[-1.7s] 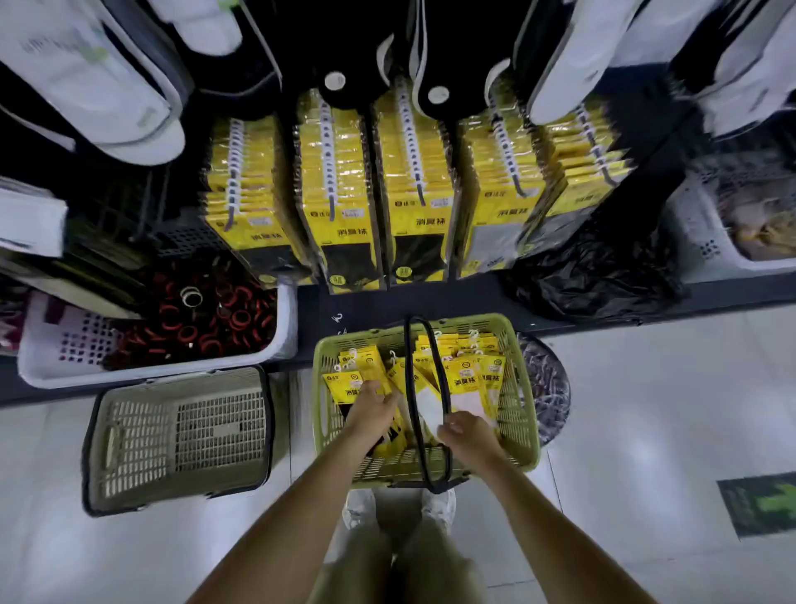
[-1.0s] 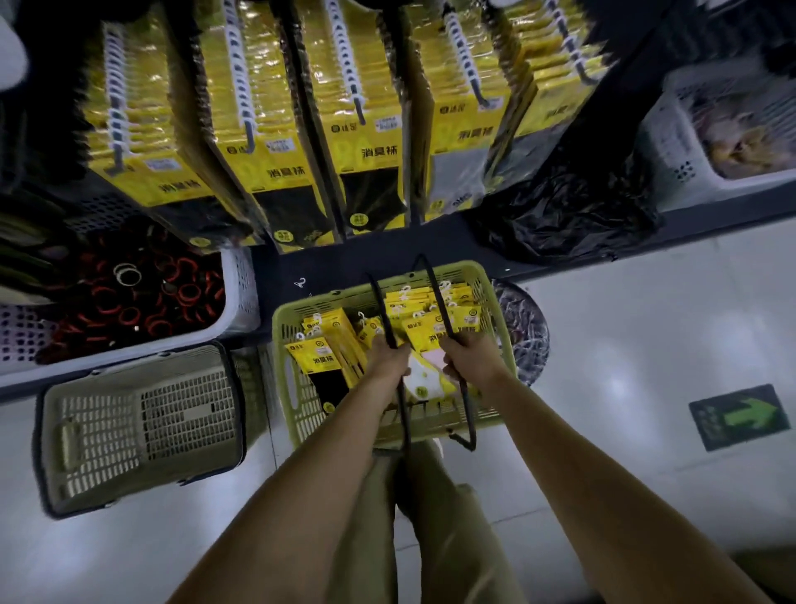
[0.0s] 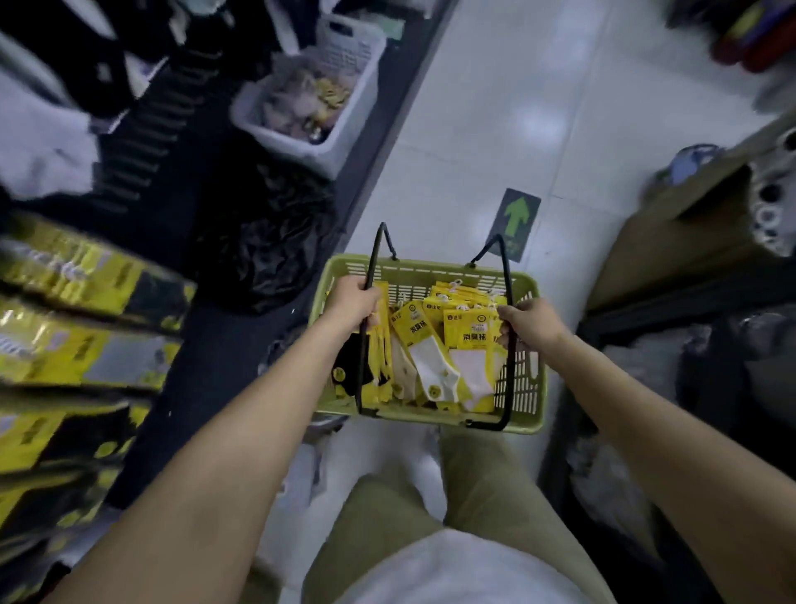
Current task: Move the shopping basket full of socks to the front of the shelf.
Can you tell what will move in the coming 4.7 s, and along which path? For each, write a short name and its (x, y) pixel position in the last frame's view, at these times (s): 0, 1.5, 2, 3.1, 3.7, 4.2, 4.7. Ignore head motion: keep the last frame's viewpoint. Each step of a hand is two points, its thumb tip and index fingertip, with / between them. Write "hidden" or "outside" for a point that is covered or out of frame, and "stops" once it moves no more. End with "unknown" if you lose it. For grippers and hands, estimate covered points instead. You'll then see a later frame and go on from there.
green shopping basket: (429, 345) outside outside outside outside outside outside
left hand: (381, 280)/(384, 287) outside outside outside outside outside outside
right hand: (504, 298)/(507, 312) outside outside outside outside outside outside

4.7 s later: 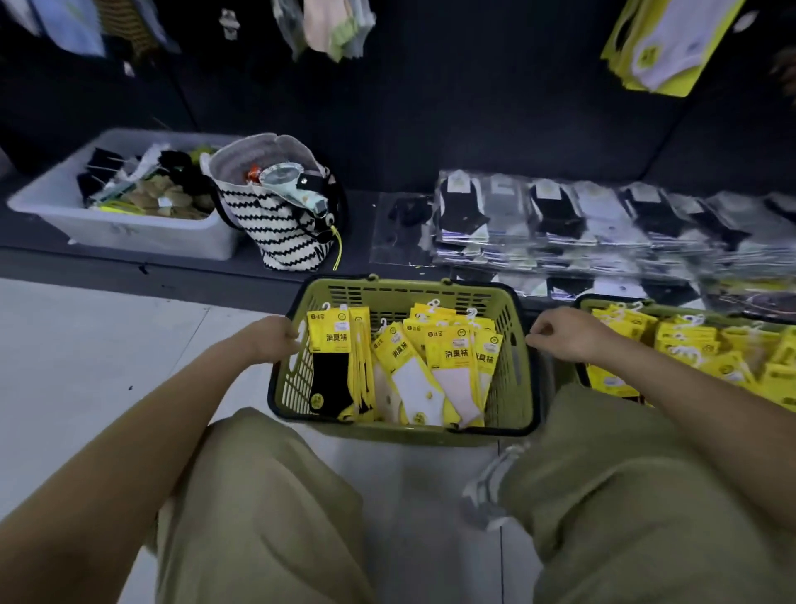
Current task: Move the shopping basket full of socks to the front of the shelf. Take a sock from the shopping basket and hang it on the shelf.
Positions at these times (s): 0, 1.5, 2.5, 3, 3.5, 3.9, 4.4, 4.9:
green shopping basket: (405, 359) (399, 322) (399, 322) hidden hidden hidden hidden hidden
black socks on yellow card: (330, 364) (336, 349) (401, 162) outside outside outside stops
gray socks on yellow card: hidden hidden (352, 185) outside outside outside outside outside
left hand: (301, 344)/(288, 350) (324, 334)/(318, 330) (362, 145)/(371, 151) outside outside outside outside outside
right hand: (523, 336)/(536, 343) (350, 332)/(357, 322) (417, 146)/(418, 135) outside outside outside outside outside

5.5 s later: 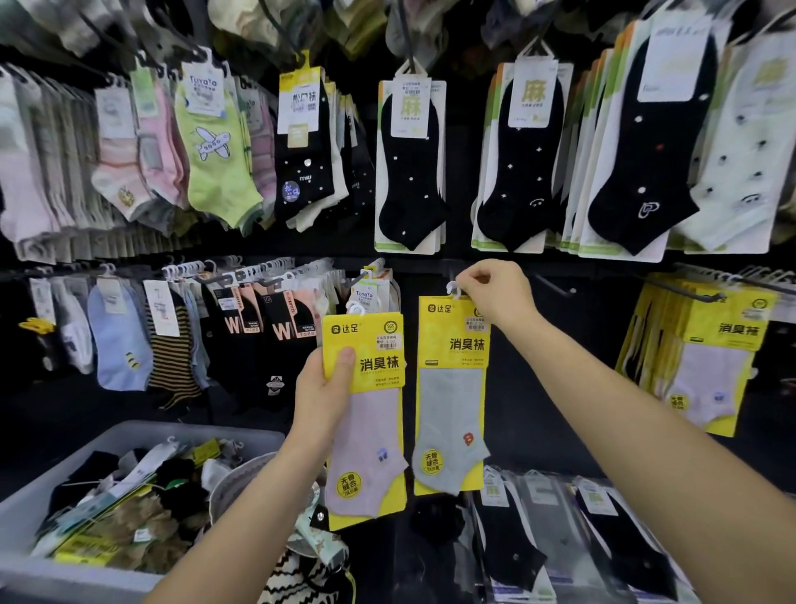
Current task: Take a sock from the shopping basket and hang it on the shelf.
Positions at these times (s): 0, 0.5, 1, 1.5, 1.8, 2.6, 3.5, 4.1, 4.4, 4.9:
gray socks on yellow card: (450, 395) (447, 305) (447, 305) hidden hidden hidden hidden hidden hidden hidden
lilac socks on yellow card: (364, 416) (433, 438) (443, 422) (448, 392) (451, 388) (435, 302) hidden hidden hidden hidden
black socks on yellow card: hidden hidden hidden (381, 425) (364, 423) (456, 413) (469, 390) hidden hidden hidden
black socks on yellow card: hidden hidden hidden hidden hidden (412, 406) (421, 420) (448, 391) (449, 374) (437, 444)
left hand: (346, 348)/(355, 349) (414, 354)/(428, 349) (406, 348)/(426, 357) (354, 347)/(373, 360) (335, 344)/(354, 356) (404, 342)/(422, 351) (404, 345)/(416, 352) (426, 321)/(428, 328) (423, 346)/(420, 357) outside
right hand: (463, 272)/(461, 277) (449, 326)/(461, 326) (459, 295)/(457, 305) (458, 277)/(454, 289) (461, 281)/(459, 289) (469, 293)/(466, 300) (442, 307)/(440, 314) (460, 269)/(458, 279) (465, 281)/(463, 278) outside

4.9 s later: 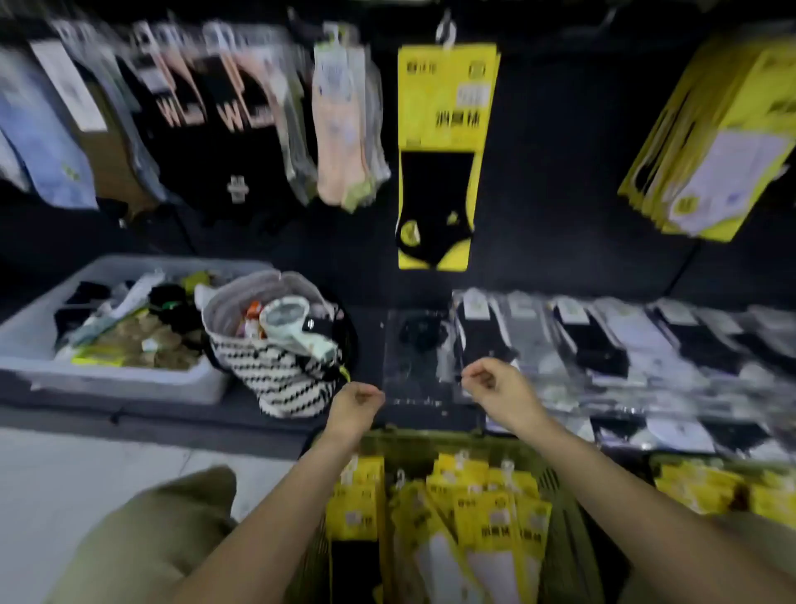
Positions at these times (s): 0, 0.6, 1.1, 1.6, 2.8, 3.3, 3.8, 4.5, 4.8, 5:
black socks on yellow card: (353, 548) (353, 548) (351, 562) (406, 499) (441, 151) (435, 112) (435, 112) hidden hidden hidden
black socks on yellow card: hidden hidden hidden hidden (344, 210) (384, 196) (403, 203) (442, 176) (439, 173) (456, 170)
cream socks on yellow card: hidden hidden hidden hidden hidden hidden hidden (367, 213) (345, 189) (362, 197)
left hand: (378, 394)/(379, 396) (337, 519)/(338, 516) (342, 518)/(339, 518) (404, 457)/(387, 438) (313, 114)/(308, 98) (371, 97)/(361, 78) (397, 102)/(385, 74) (330, 95)/(343, 88) (299, 69)/(315, 73) (325, 71)/(339, 72)
right hand: (462, 381)/(462, 382) (376, 510)/(386, 487) (357, 517)/(375, 491) (424, 446)/(433, 433) (476, 74)/(476, 75) (455, 71)/(463, 76) (441, 72)/(460, 65) (458, 3)/(452, 5) (452, 15)/(449, 22) (472, 8)/(462, 11)

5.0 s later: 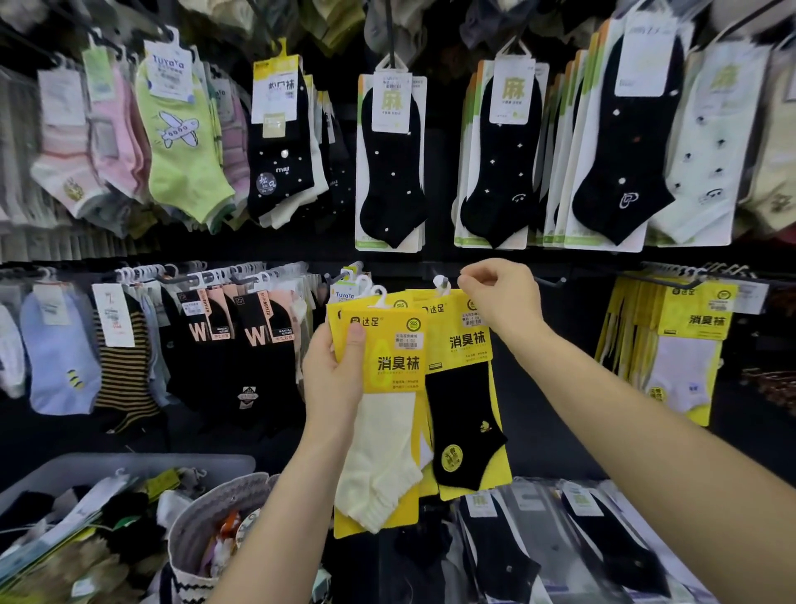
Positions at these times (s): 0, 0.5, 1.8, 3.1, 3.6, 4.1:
cream socks on yellow card: (383, 421) (415, 435) (418, 432) (458, 396) (461, 409) (443, 389)
left hand: (354, 320)/(366, 322) (406, 337)/(412, 333) (407, 335)/(410, 334) (316, 322)/(335, 336) (324, 313)/(344, 326) (324, 313)/(339, 333)
right hand: (461, 274)/(456, 277) (432, 299)/(429, 309) (434, 292)/(432, 306) (468, 286)/(469, 294) (467, 284)/(465, 302) (459, 295)/(463, 303)

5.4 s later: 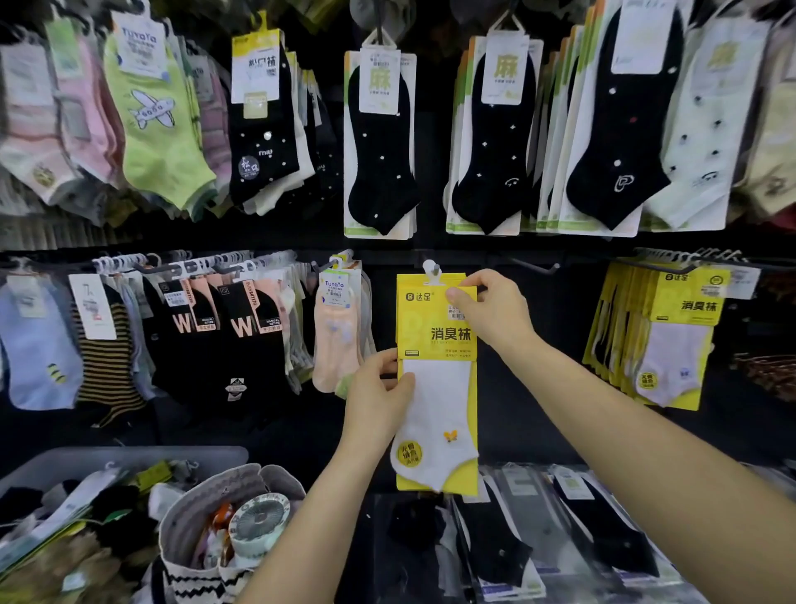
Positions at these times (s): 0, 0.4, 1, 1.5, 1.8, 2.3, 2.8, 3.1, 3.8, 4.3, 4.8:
white socks on yellow card: (437, 384) (433, 451) stops
bunch of white sock packs: hidden outside outside outside outside outside outside outside outside outside (411, 537)
white socks on yellow card: hidden outside outside outside outside outside outside outside outside outside (388, 553)
left hand: (408, 372)/(406, 350) (396, 541)/(393, 531) outside outside outside outside outside outside outside outside (418, 551)/(415, 531)
right hand: (448, 284)/(459, 286) (484, 490)/(495, 483) outside outside outside outside outside outside outside outside (458, 530)/(479, 524)

